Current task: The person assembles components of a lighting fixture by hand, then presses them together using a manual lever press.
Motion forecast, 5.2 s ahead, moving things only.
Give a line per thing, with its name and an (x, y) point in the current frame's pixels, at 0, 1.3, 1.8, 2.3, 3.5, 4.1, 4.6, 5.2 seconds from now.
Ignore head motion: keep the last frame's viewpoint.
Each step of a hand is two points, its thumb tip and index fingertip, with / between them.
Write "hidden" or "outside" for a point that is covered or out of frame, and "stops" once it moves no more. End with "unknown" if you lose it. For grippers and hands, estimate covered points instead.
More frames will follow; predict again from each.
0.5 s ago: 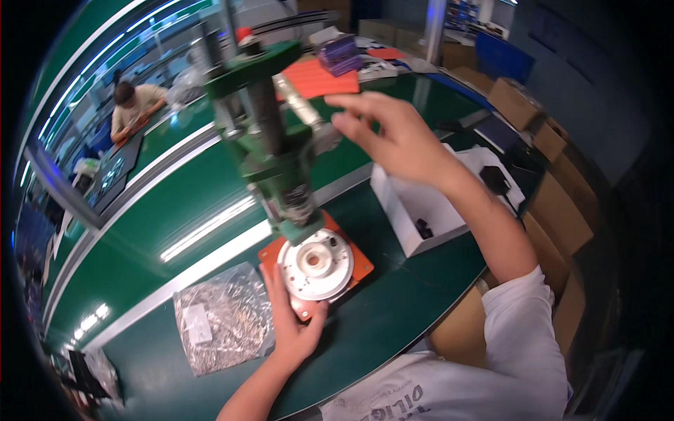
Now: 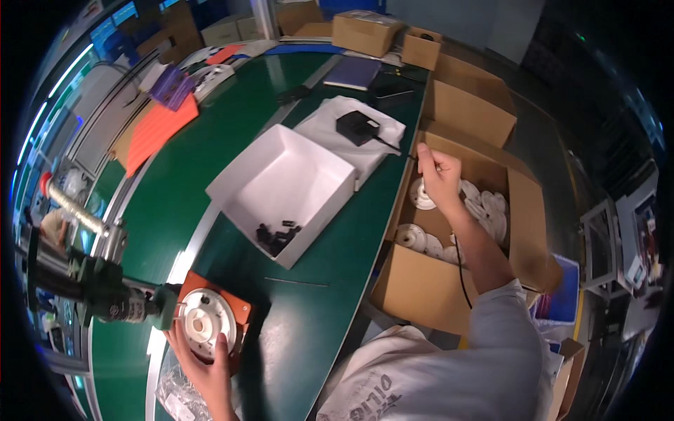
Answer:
white round plastic disc: (204, 322) (140, 321) stops
white round plastic disc: hidden (423, 189) (272, 408) (283, 419) (258, 403) (263, 403) (287, 400) (260, 412)
left hand: (217, 341)/(178, 320) (147, 321)/(124, 322) outside/(256, 351) outside/(311, 375) (209, 405)/(251, 359) (222, 395)/(259, 370) (238, 379)/(286, 365) (218, 399)/(253, 377)
right hand: (419, 148)/(418, 165) (430, 202)/(441, 143) (292, 418)/(234, 388) (210, 368)/(207, 367) (235, 399)/(223, 396) (249, 392)/(233, 396) (269, 389)/(253, 398) (209, 367)/(207, 367)

